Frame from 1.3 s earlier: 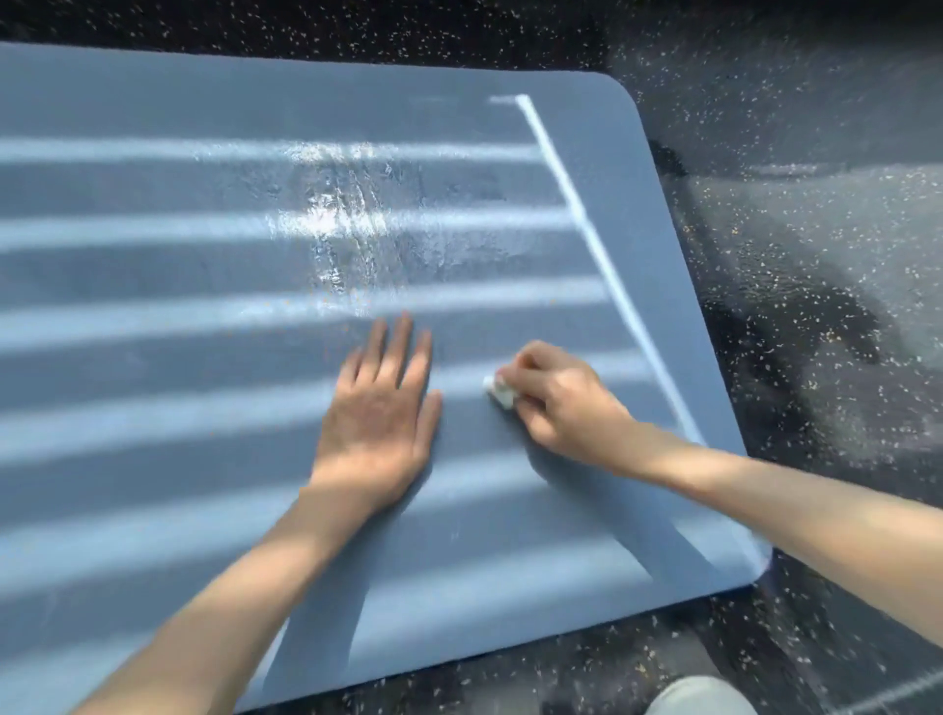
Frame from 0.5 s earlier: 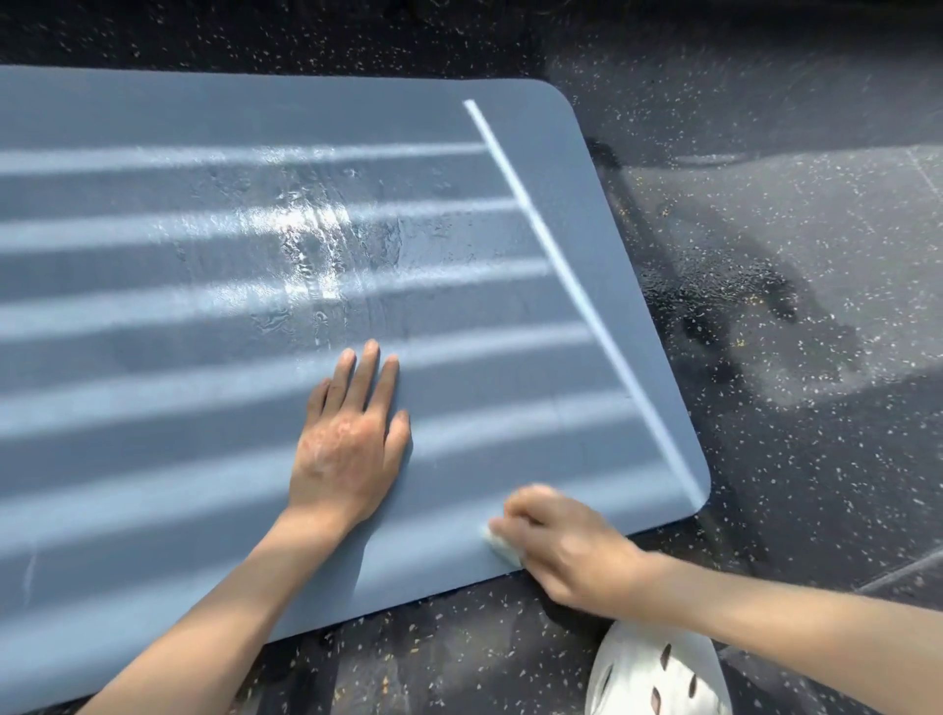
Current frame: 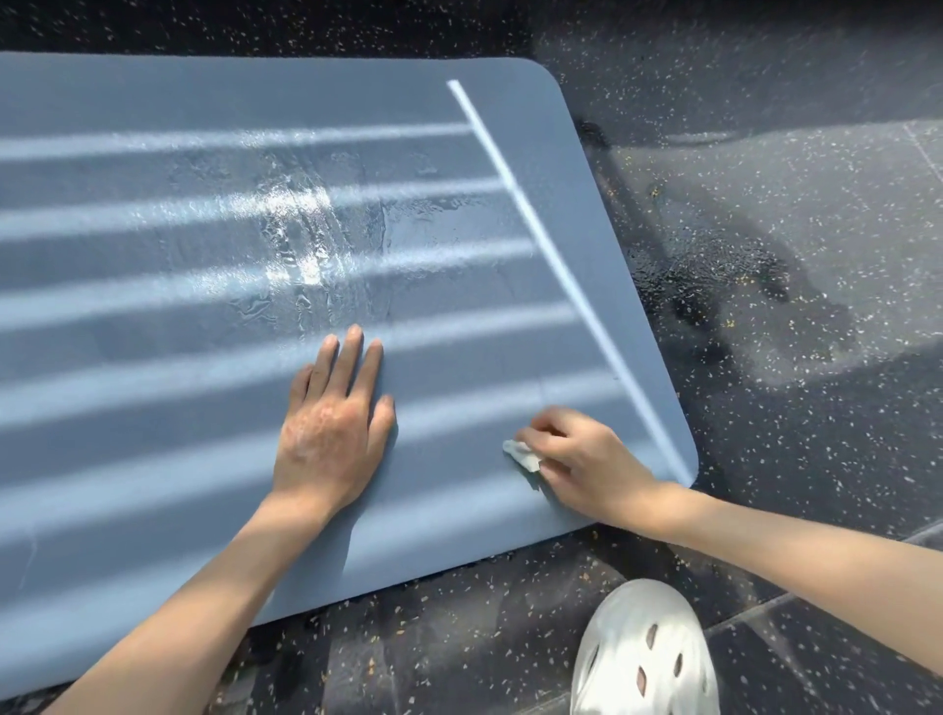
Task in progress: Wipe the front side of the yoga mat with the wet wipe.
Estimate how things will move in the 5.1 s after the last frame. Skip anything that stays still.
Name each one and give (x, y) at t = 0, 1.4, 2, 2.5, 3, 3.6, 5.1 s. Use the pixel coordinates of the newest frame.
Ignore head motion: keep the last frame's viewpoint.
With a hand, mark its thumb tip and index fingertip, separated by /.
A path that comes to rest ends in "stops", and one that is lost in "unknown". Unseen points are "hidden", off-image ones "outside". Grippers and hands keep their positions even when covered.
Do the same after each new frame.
crumpled white wet wipe: (522, 454) (503, 429) (503, 297) (491, 226) (464, 213) (450, 108) (484, 54)
left hand: (379, 395)/(366, 349) (378, 389)/(365, 350) (398, 207)/(381, 179) (388, 170)/(372, 135) (391, 169)/(371, 148) stops
right hand: (518, 444)/(528, 456) (513, 424)/(506, 428) (510, 295)/(506, 303) (496, 216)/(495, 231) (473, 207)/(465, 212) (459, 108)/(455, 120) (493, 58)/(492, 59)

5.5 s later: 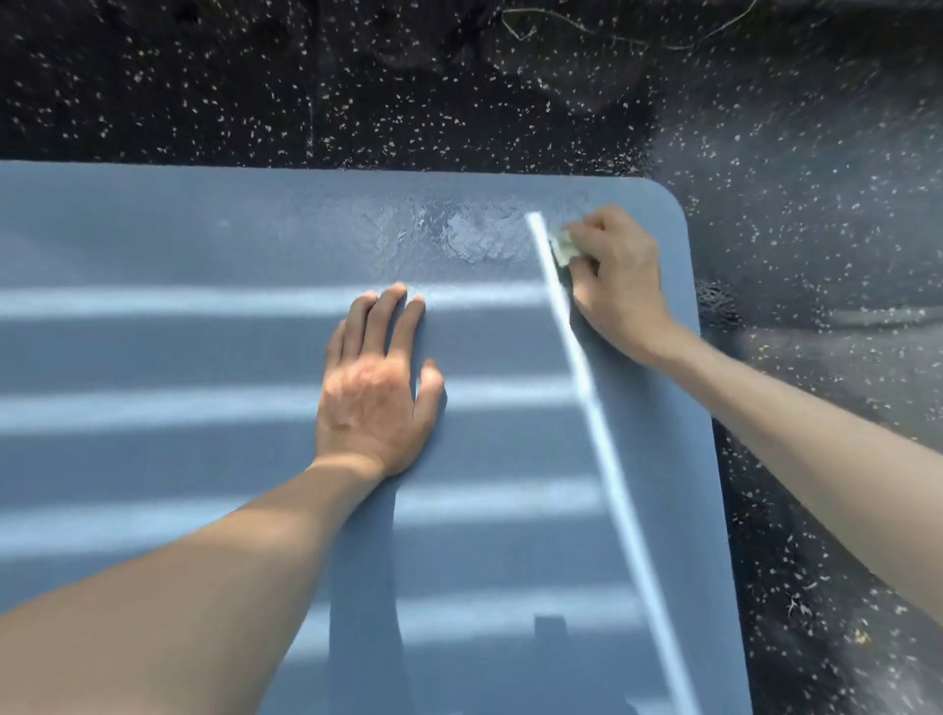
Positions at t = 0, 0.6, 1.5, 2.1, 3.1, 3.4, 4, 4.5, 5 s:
crumpled white wet wipe: (564, 248) (566, 252) (580, 399) (611, 613) outside outside outside (654, 516) (648, 484)
left hand: (426, 361)/(408, 305) (428, 360)/(411, 305) (429, 359)/(411, 297) (510, 577)/(476, 508) (519, 616)/(489, 541) (520, 618)/(488, 541) (523, 620)/(492, 545) (522, 504)/(501, 455) (539, 434)/(512, 382)
right hand: (588, 265)/(580, 273) (588, 268)/(568, 258) (598, 412)/(576, 410) (623, 613)/(610, 613) outside outside outside (685, 519)/(664, 507) (657, 469)/(639, 462)

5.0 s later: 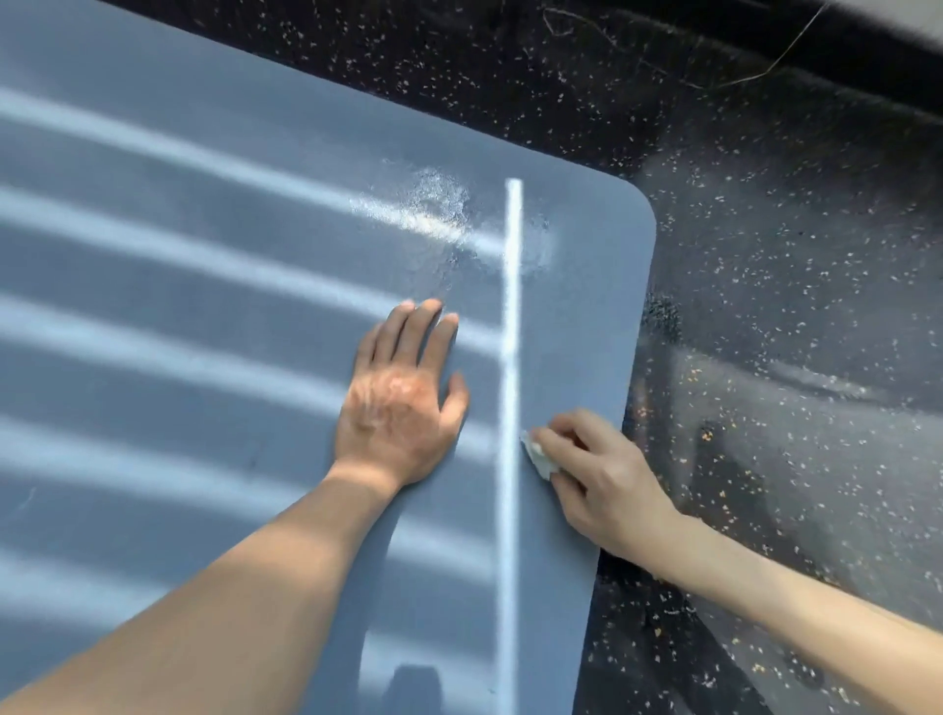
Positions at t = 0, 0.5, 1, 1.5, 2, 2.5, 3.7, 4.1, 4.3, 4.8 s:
crumpled white wet wipe: (539, 456) (575, 198) (572, 225) (642, 194) (632, 253) (654, 204) (627, 379) (624, 467) (603, 563) outside
left hand: (450, 375)/(443, 324) (447, 370)/(440, 319) (449, 376)/(444, 322) (451, 371)/(444, 320) (453, 371)/(442, 321) (454, 372)/(443, 322) (455, 370)/(443, 322) (455, 374)/(444, 324) (455, 375)/(443, 324) (462, 599)/(464, 514)
right hand: (551, 441)/(539, 434) (588, 211)/(583, 225) (580, 238)/(575, 248) (639, 216)/(647, 235) (639, 266)/(636, 276) (651, 208)/(657, 237) (615, 359)/(611, 361) (610, 431)/(604, 429) (593, 509)/(588, 505) (558, 667)/(551, 654)

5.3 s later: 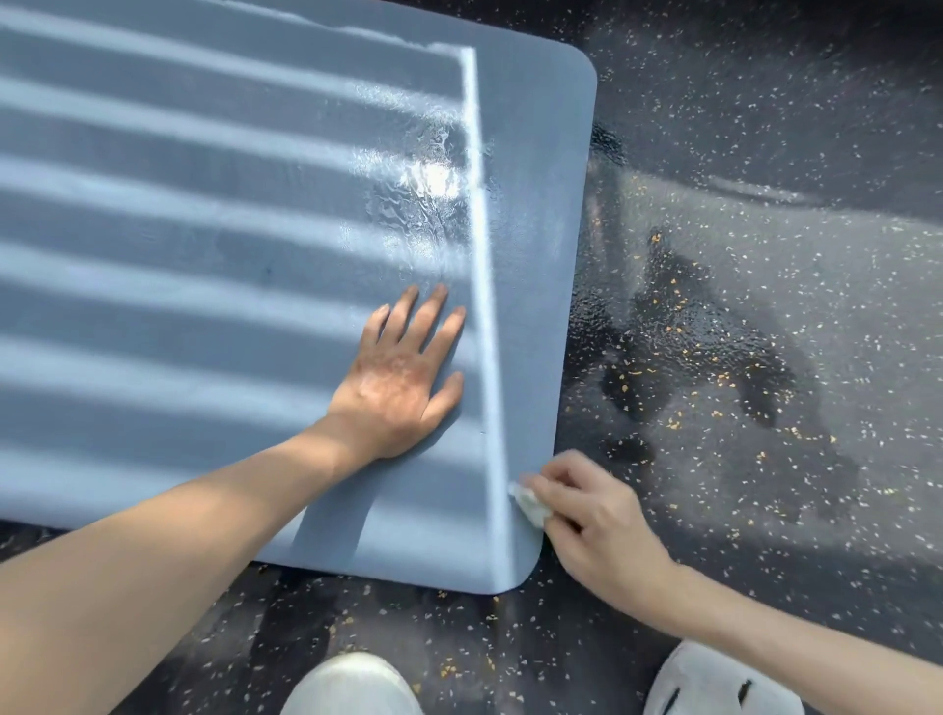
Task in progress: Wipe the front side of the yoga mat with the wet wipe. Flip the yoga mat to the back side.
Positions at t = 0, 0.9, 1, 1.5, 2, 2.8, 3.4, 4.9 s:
crumpled white wet wipe: (530, 504) (625, 294) (647, 272) (653, 275) (661, 278) stops
left hand: (452, 374)/(447, 320) (451, 376)/(445, 324) (451, 373)/(447, 322) (451, 364)/(449, 321) (214, 73)/(237, 62) unknown
right hand: (538, 493)/(524, 485) (638, 303)/(632, 290) (658, 279)/(657, 266) (664, 280)/(657, 244) (383, 83)/(337, 96) unknown

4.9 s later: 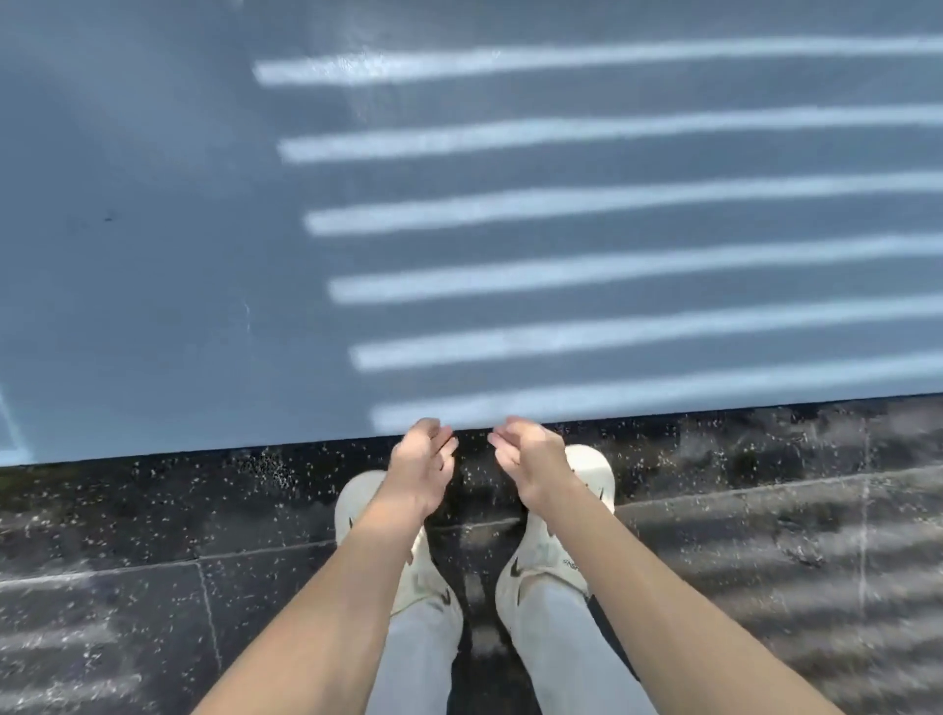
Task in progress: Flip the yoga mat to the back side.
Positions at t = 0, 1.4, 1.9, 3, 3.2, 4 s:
blue and grey yoga mat: (449, 206) (454, 164) (464, 150) (418, 467) (438, 406) (483, 148)
left hand: (439, 423)/(448, 423) (418, 323)/(419, 321) (360, 359)/(422, 324) unknown
right hand: (500, 427)/(496, 422) (546, 335)/(547, 330) (577, 312)/(540, 303) unknown

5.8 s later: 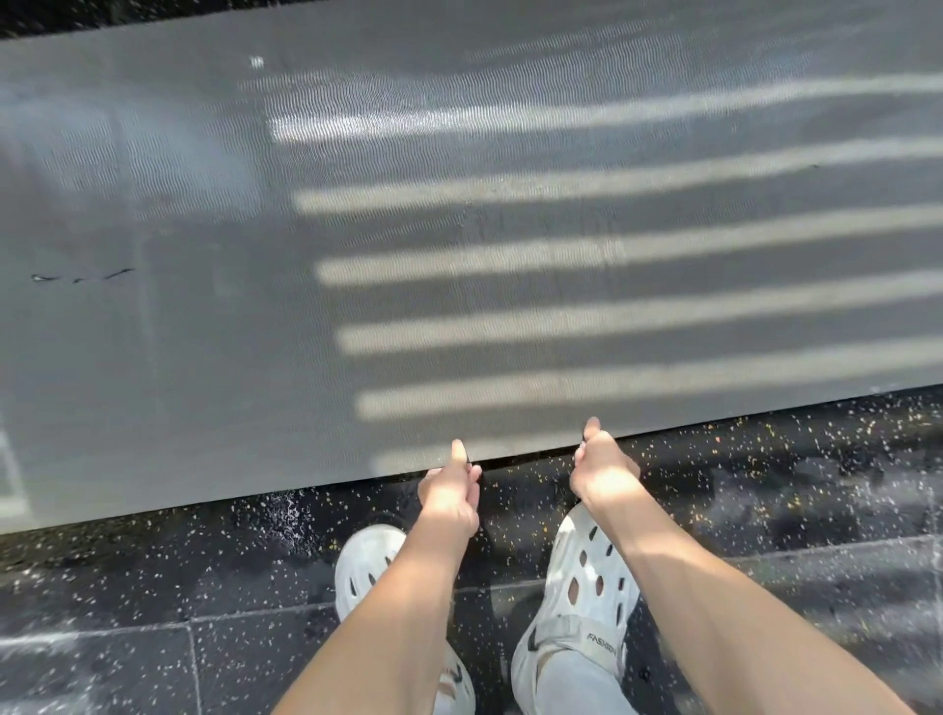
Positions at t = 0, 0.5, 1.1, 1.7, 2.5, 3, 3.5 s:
blue and grey yoga mat: (479, 236) (483, 239) (476, 258) (480, 284) stops
left hand: (461, 440)/(468, 457) (444, 447)/(428, 468) (445, 492)/(436, 510) (383, 483)/(376, 488) unknown
right hand: (611, 445)/(605, 457) (598, 441)/(593, 452) (577, 481)/(582, 491) (533, 486)/(530, 478) unknown

